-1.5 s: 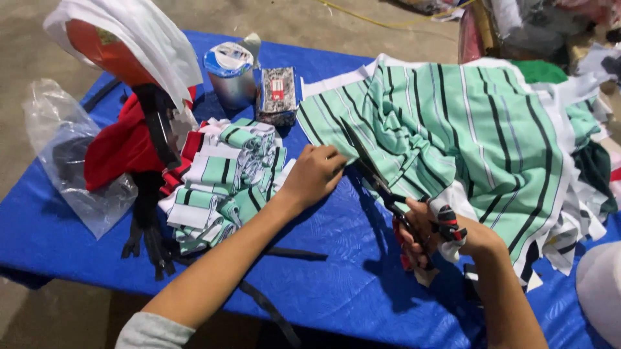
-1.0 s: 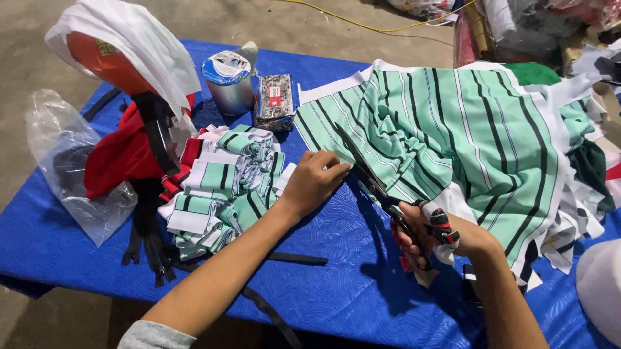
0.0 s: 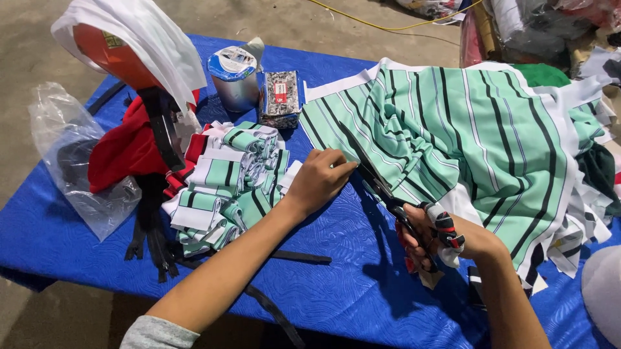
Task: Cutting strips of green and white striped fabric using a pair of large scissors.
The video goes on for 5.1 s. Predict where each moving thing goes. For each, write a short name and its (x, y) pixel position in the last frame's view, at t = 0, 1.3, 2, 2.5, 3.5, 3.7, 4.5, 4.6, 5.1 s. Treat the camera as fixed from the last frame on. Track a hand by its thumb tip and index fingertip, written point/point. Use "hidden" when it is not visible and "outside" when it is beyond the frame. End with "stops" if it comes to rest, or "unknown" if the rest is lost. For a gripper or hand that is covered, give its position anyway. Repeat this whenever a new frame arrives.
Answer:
large scissors with cloth-wrapped handles: (391, 201) (390, 200) (388, 199) (385, 197) (384, 194) (383, 193) (383, 191) (381, 189) (378, 188)
right hand: (400, 214)/(423, 254) (395, 216)/(421, 256) (390, 215)/(417, 254) (387, 216)/(414, 254) (380, 210)/(409, 247) (378, 211)/(411, 245) (380, 203)/(409, 237) (378, 203)/(410, 236) (377, 199)/(402, 236)

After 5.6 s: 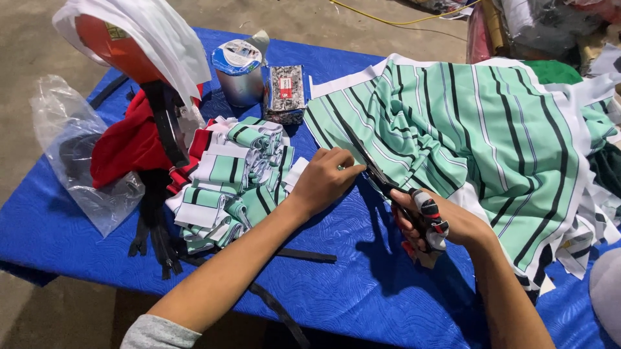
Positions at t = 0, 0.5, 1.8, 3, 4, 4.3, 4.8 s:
large scissors with cloth-wrapped handles: (384, 186) (384, 185) (385, 182) (396, 191) stops
left hand: (357, 170)/(360, 171) (357, 170)/(360, 171) (337, 150)/(332, 144) (351, 174)/(350, 155) stops
right hand: (383, 199)/(409, 234) (382, 200)/(408, 234) (390, 196)/(396, 223) (402, 197)/(407, 224) (398, 199)/(406, 228) stops

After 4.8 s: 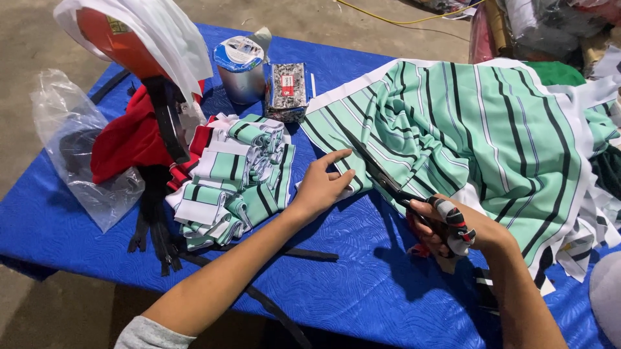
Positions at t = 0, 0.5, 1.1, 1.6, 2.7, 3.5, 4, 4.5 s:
large scissors with cloth-wrapped handles: (397, 194) (394, 193) (392, 190) (390, 187) (388, 185) (385, 182) (384, 180) (379, 173)
right hand: (398, 199)/(409, 229) (395, 197)/(407, 228) (391, 197)/(406, 229) (388, 197)/(404, 229) (385, 198)/(406, 232) (380, 200)/(408, 232) (374, 193)/(402, 227) (376, 189)/(399, 222)

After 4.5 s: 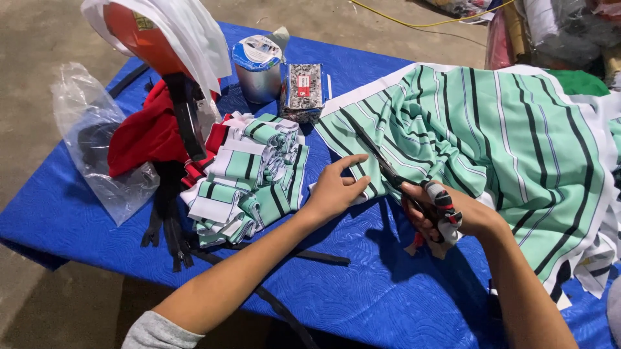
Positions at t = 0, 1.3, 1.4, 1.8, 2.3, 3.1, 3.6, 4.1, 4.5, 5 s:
large scissors with cloth-wrapped handles: (394, 178) (387, 170) (387, 171) (385, 168) (389, 172) (392, 172) (398, 175) (400, 177) (396, 178) (381, 186)
left hand: (368, 180)/(367, 157) (369, 181)/(370, 157) (370, 182)/(371, 159) (366, 181)/(364, 157) (347, 157)/(332, 138) (344, 156)/(349, 131) (359, 176)/(355, 146) (359, 181)/(350, 147) (357, 163)/(348, 147) (349, 149)/(344, 150)
right hand: (391, 194)/(413, 229) (387, 181)/(414, 214) (386, 180)/(414, 214) (382, 182)/(411, 214) (383, 180)/(410, 208) (394, 179)/(416, 208) (404, 179)/(425, 210) (411, 182)/(429, 214) (408, 189)/(414, 216) (371, 221)/(401, 222)

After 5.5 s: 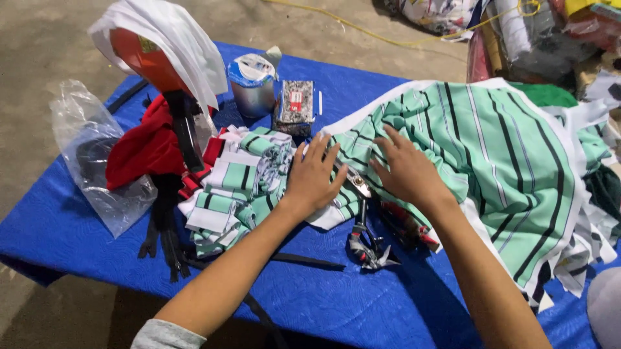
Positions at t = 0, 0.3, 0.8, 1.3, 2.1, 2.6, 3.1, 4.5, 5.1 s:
green and white striped fabric sheet: (462, 163) (464, 163) (473, 171) stops
left hand: (347, 168)/(338, 148) (368, 168)/(357, 148) (364, 154)/(359, 135) (340, 167)/(339, 163) (346, 160)/(356, 151) (348, 166)/(352, 143) (349, 165)/(342, 135) (347, 161)/(335, 147) (348, 163)/(342, 143)
right hand: (372, 162)/(376, 146) (381, 184)/(393, 163) (362, 208)/(388, 203) (348, 234)/(376, 218) (387, 188)/(375, 215) (405, 189)/(370, 224) (415, 214)/(376, 210) (396, 199)/(374, 223) (390, 199)/(372, 225)

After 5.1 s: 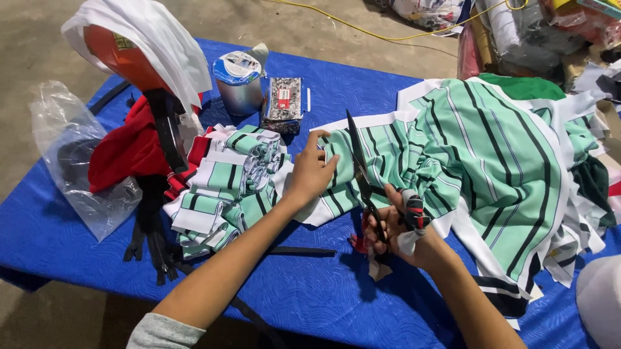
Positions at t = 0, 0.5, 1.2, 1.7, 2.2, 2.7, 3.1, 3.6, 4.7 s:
left hand: (336, 159)/(330, 140) (340, 171)/(347, 156) (342, 171)/(338, 139) (337, 172)/(332, 139) stops

